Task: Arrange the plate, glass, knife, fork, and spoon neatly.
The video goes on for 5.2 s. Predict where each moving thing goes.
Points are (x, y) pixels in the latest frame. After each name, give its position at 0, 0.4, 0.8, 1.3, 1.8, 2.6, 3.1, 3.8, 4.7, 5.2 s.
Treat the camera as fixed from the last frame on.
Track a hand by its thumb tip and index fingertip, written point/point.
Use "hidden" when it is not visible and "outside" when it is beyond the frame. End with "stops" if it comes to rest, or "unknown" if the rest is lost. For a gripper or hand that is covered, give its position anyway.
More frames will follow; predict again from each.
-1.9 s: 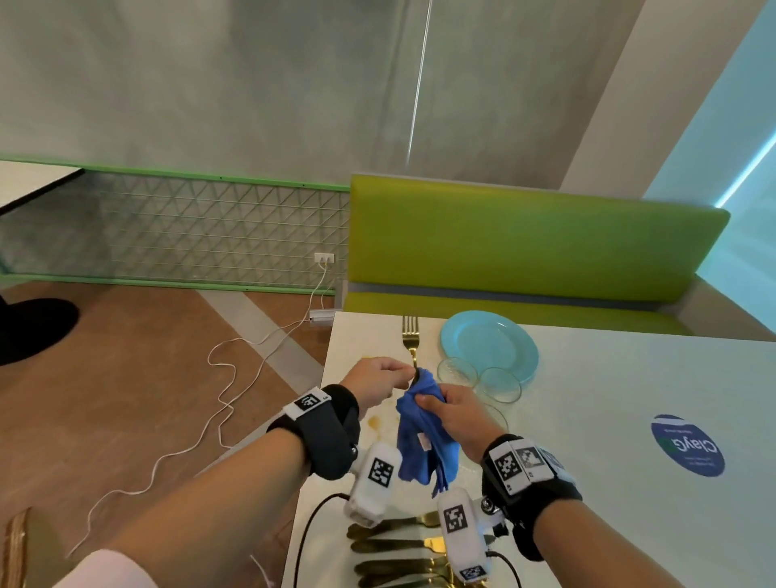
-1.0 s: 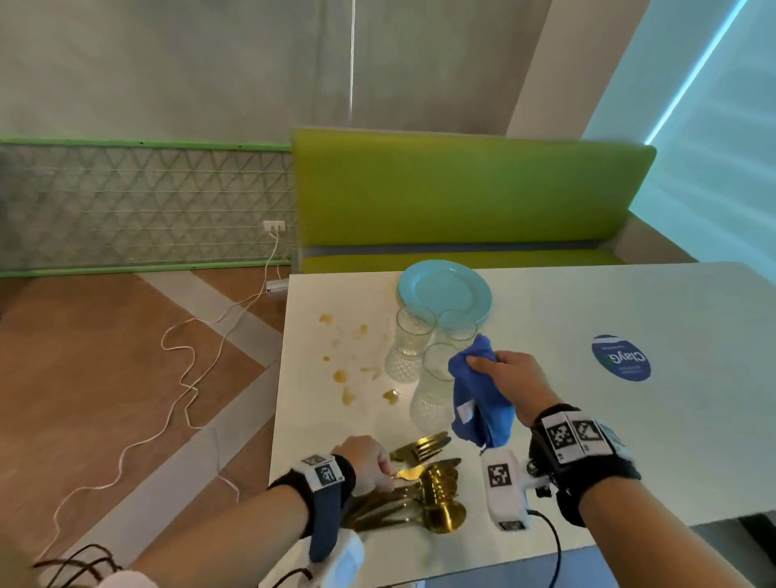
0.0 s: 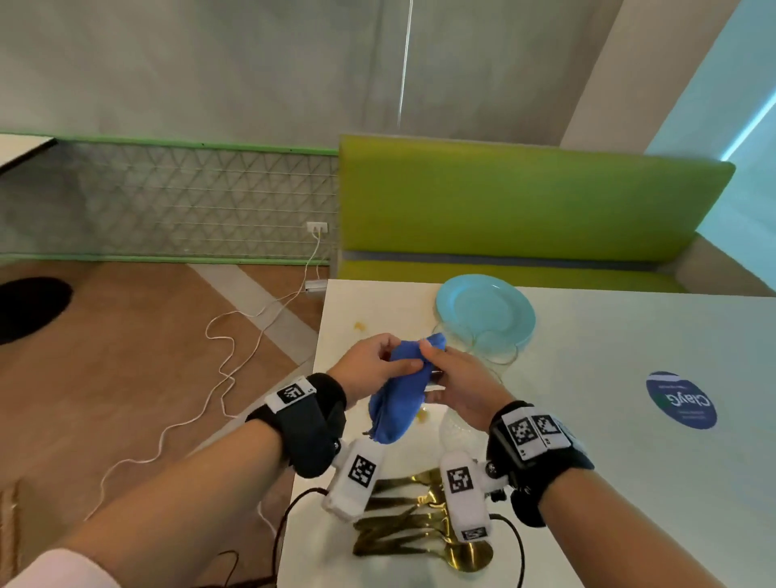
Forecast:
blue cloth: (400, 390) (349, 388) (326, 416) (339, 416) (352, 413) stops
light blue plate: (485, 313) (485, 313) (485, 313) (485, 313) (485, 313) (490, 307) (552, 297) (608, 405) outside outside
light blue plate: hidden hidden hidden hidden hidden hidden hidden hidden (613, 349) (625, 360)
left hand: (419, 361)/(409, 356) (348, 357)/(346, 347) (331, 389)/(331, 377) (336, 415)/(327, 384) (369, 326)/(352, 306) (412, 286)/(406, 287) (444, 256)/(422, 259) (522, 328)/(555, 354) (663, 313)/(646, 334) (685, 320)/(668, 341)
right hand: (419, 344)/(404, 348) (359, 400)/(362, 395) (343, 392)/(339, 404) (355, 417)/(359, 384) (485, 273)/(482, 267) (518, 323)/(515, 330) (593, 306)/(582, 307) (717, 440)/(687, 435) outside outside

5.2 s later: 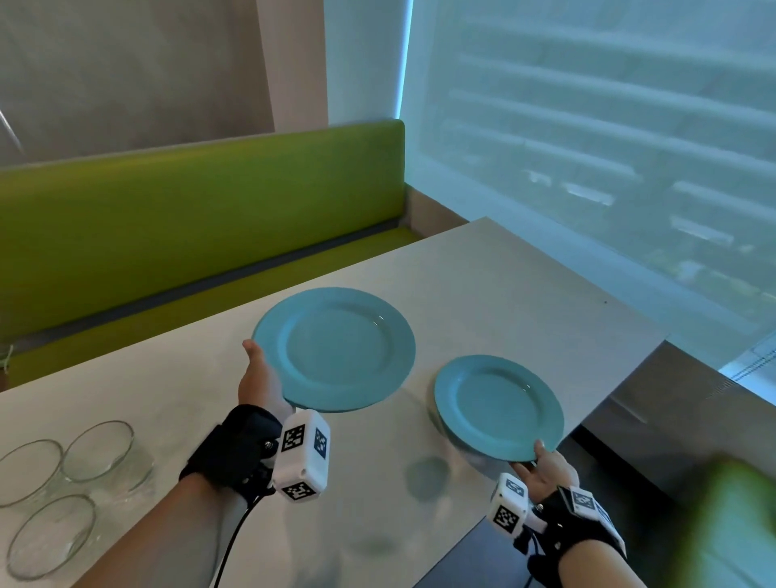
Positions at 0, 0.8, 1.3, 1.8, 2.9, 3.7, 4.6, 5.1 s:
light blue plate: (498, 406) (506, 392) stops
light blue plate: (335, 348) (356, 367) (363, 424) (368, 501) (349, 498) stops
light blue plate: hidden hidden (268, 402) (155, 444) (197, 437) (323, 311) (329, 317) (329, 317)
left hand: (255, 337)/(279, 353) (265, 349)/(301, 360) (220, 390)/(250, 401) (9, 461)/(56, 452) (36, 429)/(107, 430) (144, 317)/(153, 325) (114, 352)/(116, 354) outside
right hand: (533, 442)/(531, 442) (496, 388)/(518, 387) (431, 433)/(418, 424) (408, 553)/(408, 534) (297, 460)/(275, 489) (343, 326)/(344, 326) (322, 333)/(328, 339) (212, 517)/(203, 524)

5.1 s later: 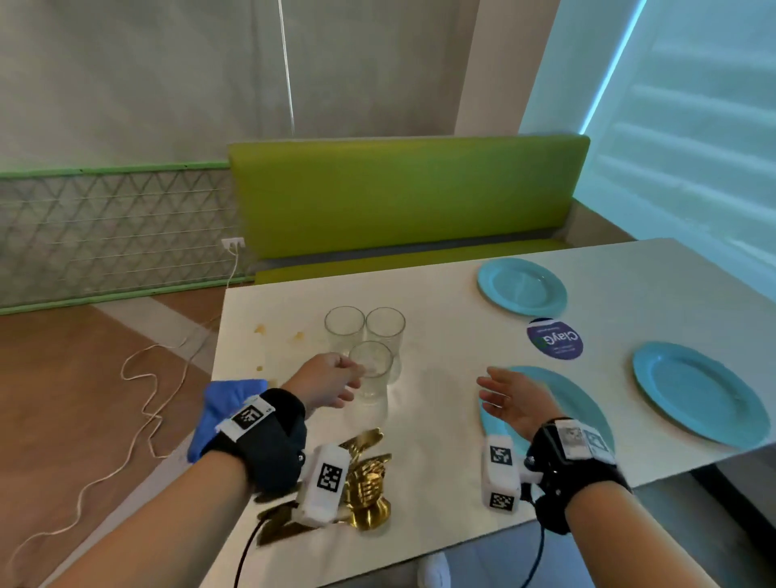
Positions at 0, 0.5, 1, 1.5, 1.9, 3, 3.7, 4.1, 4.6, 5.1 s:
bunch of gold cutlery: (354, 485) (349, 481) (347, 477) (348, 464) (340, 434) (339, 452) (364, 430) (407, 409) (418, 395) (421, 391)
gold knife: hidden hidden (276, 491) (276, 491) (276, 491) (326, 509) (388, 505) (456, 445) (462, 437) (461, 437)
left hand: (364, 362)/(361, 371) (323, 524)/(315, 464) (320, 496)/(313, 481) (315, 484)/(326, 463) (306, 453)/(300, 453) (299, 477)/(298, 469) (340, 465)/(332, 460) (396, 438)/(387, 441) (411, 417)/(402, 421) (418, 411)/(412, 418)
right hand: (488, 373)/(487, 373) (437, 453)/(434, 456) (441, 473)/(439, 476) (439, 478)/(436, 481) (413, 484)/(411, 490) (364, 498)/(368, 501) (401, 493)/(405, 502) (468, 453)/(466, 453) (467, 444)/(472, 448) (466, 428)/(467, 438)

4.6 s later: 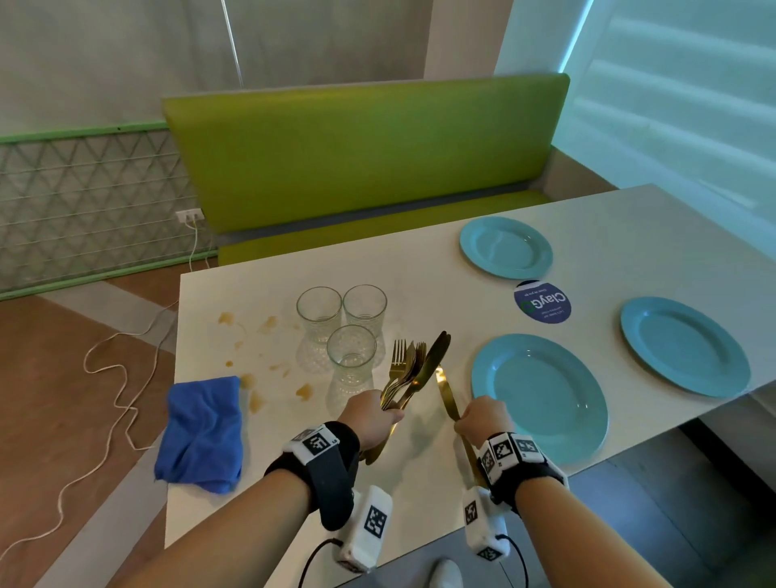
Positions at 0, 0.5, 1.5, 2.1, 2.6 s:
bunch of gold cutlery: (406, 377) (410, 373) (518, 281) (537, 277) (529, 278)
gold knife: hidden hidden (618, 343) (614, 350) (607, 356)
gold knife: hidden hidden (535, 287) (551, 285) (542, 285)
left hand: (402, 406)/(392, 409) (409, 399)/(403, 407) (535, 309)/(533, 308) (553, 299)/(551, 302) (544, 298)/(540, 302)
right hand: (461, 423)/(466, 425) (460, 408)/(461, 418) (622, 352)/(620, 355) (649, 370)/(638, 371) (644, 378)/(631, 382)

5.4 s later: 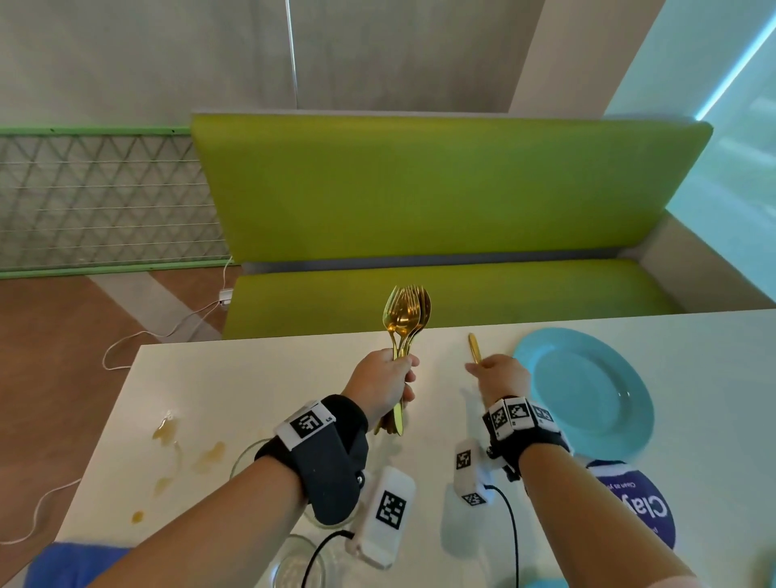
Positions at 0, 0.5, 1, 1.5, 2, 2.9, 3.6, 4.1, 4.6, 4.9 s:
bunch of gold cutlery: (404, 329) (456, 409) (555, 553) (582, 530) (601, 526) (624, 544) outside (523, 502) (460, 513) (557, 524)
gold knife: (475, 352) (487, 389) stops
gold spoon: hidden hidden (633, 584) outside outside outside stops
left hand: (403, 353)/(418, 361) (461, 436)/(471, 473) outside (578, 572)/outside (600, 557)/(607, 581) (620, 573)/(625, 586) outside (519, 535)/(533, 548) (456, 543)/(474, 561) (554, 560)/(570, 572)
right hand: (466, 364)/(472, 374) (460, 442)/(449, 432) outside outside outside outside outside outside outside outside

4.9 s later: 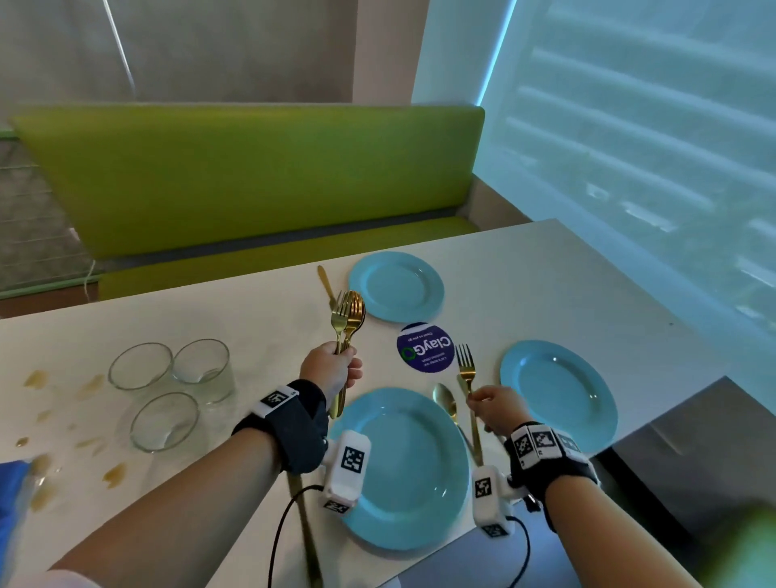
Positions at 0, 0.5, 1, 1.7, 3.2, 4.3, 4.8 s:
bunch of gold cutlery: (346, 327) (389, 325) (390, 329) (428, 319) (462, 306) (353, 354) (327, 329)
gold fork: (470, 400) (495, 406) (492, 400) hidden (506, 420) stops
gold spoon: hidden hidden hidden hidden (590, 350) (586, 378) (586, 378)
gold spoon: hidden hidden hidden hidden hidden (373, 357) (359, 331)
left hand: (347, 349)/(356, 352) (391, 343)/(398, 347) (391, 347)/(397, 351) (426, 338)/(439, 343) (461, 320)/(467, 324) (347, 379)/(360, 389) (319, 354)/(327, 367)
right hand: (468, 401)/(466, 405) (513, 413)/(508, 419) (516, 404)/(507, 407) (429, 335)/(429, 340) (597, 365)/(592, 370) (358, 382)/(350, 396) (329, 352)/(328, 351)

